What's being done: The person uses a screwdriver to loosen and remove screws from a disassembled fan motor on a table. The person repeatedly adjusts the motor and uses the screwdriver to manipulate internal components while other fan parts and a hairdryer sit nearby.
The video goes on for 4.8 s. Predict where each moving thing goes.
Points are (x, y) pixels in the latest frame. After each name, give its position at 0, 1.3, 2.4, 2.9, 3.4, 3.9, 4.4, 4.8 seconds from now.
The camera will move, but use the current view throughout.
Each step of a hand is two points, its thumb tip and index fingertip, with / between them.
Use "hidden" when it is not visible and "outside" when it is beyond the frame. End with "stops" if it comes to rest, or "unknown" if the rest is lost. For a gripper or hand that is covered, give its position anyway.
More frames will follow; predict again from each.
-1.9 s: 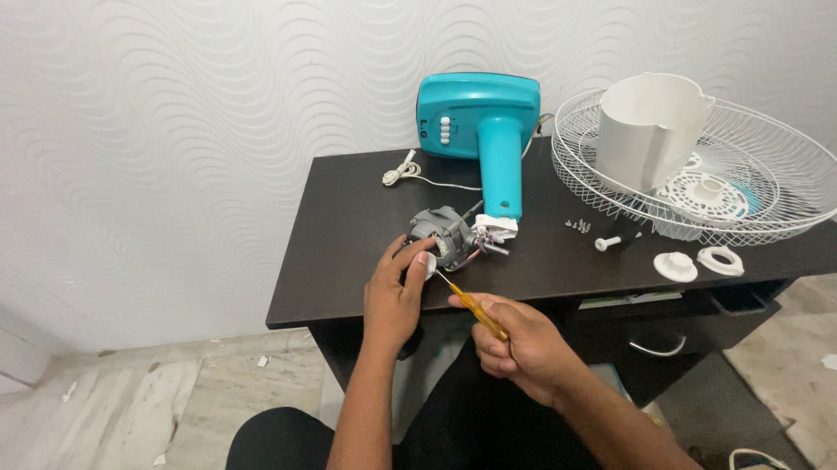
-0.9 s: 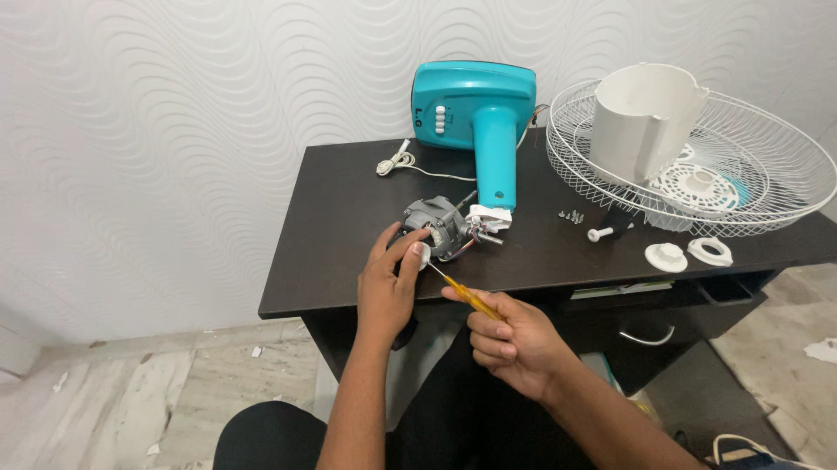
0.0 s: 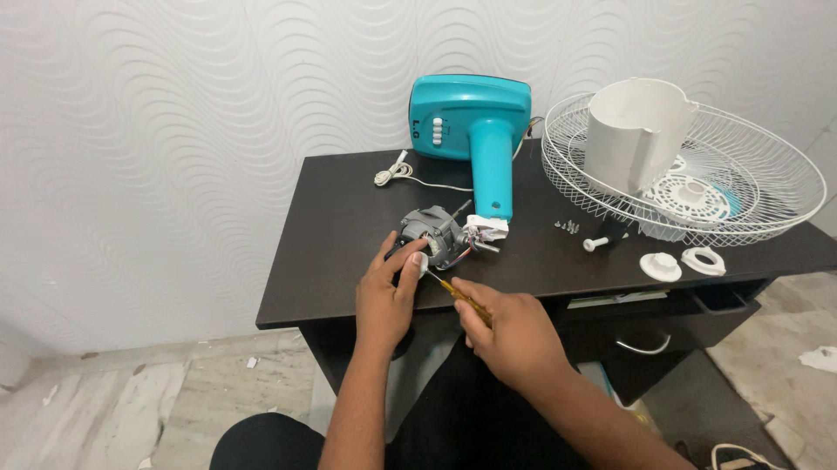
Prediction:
yellow-handled screwdriver: (460, 296) (456, 286) (465, 275) (464, 278) (465, 278) (468, 277) stops
grey fan motor: (430, 238) (425, 237) (424, 234) (421, 232) (424, 233) (422, 231) (416, 226) (412, 225)
left hand: (417, 254)/(423, 240) (418, 253)/(421, 238) (423, 261)/(428, 246) (430, 260)/(425, 248) (430, 264)/(426, 248) (420, 282)/(426, 248) (421, 271)/(419, 240) (420, 267)/(416, 236)
right hand: (459, 305)/(453, 284) (454, 287)/(460, 281) (469, 282)/(467, 269) (466, 278)/(464, 274) (467, 285)/(466, 272) (469, 286)/(468, 272) (469, 275)/(467, 270) (470, 270)/(467, 268)

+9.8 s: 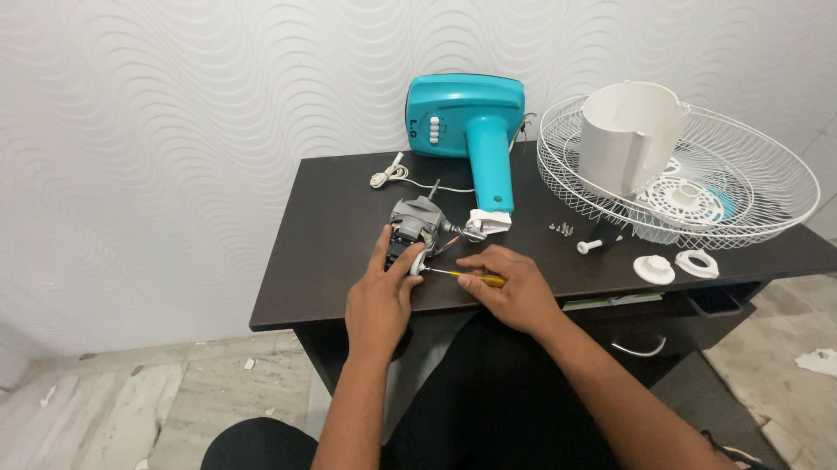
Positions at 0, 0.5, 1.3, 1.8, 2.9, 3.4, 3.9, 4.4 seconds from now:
yellow-handled screwdriver: (464, 275) (465, 274) (462, 287) (445, 278) (438, 281) stops
small metal screw: hidden hidden (425, 269) (427, 268) hidden (452, 258) stops
right hand: (463, 280)/(460, 262) (462, 286)/(459, 265) (458, 292)/(457, 279) (433, 291)/(439, 262) (455, 253)/(449, 247) (477, 246)/(466, 240) (444, 264)/(448, 257) (456, 260)/(460, 254)

